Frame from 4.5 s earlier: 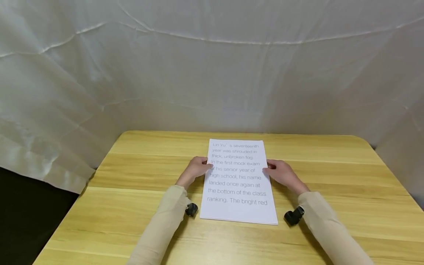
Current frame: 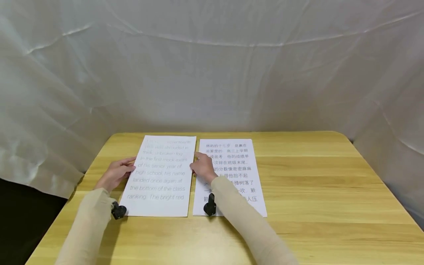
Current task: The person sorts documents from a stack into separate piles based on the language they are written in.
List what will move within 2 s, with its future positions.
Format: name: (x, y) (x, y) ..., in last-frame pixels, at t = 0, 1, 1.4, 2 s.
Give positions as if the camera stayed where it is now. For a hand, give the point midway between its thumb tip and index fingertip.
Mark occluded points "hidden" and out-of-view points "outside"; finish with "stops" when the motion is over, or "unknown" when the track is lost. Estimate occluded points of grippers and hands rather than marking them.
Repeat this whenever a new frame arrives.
right hand: (195, 158) (190, 158) (190, 165) unknown

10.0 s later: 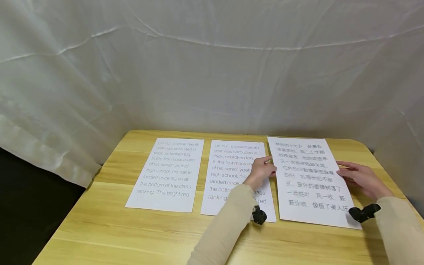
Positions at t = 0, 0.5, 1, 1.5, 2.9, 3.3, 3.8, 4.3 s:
left hand: (276, 163) (278, 164) (277, 166) (278, 166) (269, 159) (247, 156) (222, 157) (211, 157)
right hand: (337, 166) (340, 168) (341, 166) (341, 168) (337, 165) (317, 161) (292, 159) (275, 161)

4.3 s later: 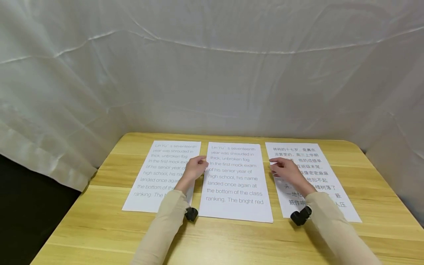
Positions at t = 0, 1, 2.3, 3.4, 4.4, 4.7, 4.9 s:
white sheet with English text: (236, 180) (236, 180) (236, 178) (238, 172) (230, 175) (223, 176) (217, 178)
left hand: (208, 159) (209, 164) (211, 160) (209, 157) (201, 160) (194, 162) (189, 163)
right hand: (272, 163) (265, 166) (264, 164) (269, 158) (262, 161) (254, 161) (249, 162)

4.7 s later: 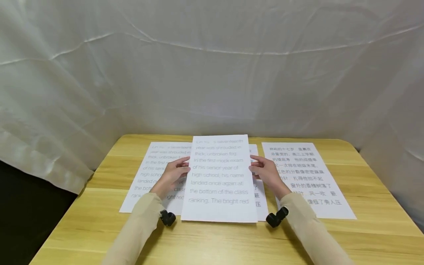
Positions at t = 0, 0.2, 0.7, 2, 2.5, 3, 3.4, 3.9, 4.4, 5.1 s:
white sheet with English text: (220, 176) (214, 178) (196, 179) (168, 176) stops
left hand: (191, 163) (186, 164) (169, 165) (144, 163) (142, 163) (143, 163) (142, 163) (138, 162) (151, 162) (179, 164)
right hand: (251, 161) (246, 161) (228, 161) (199, 162) (196, 162) (197, 163) (197, 167) (199, 162) (207, 159) (233, 159)

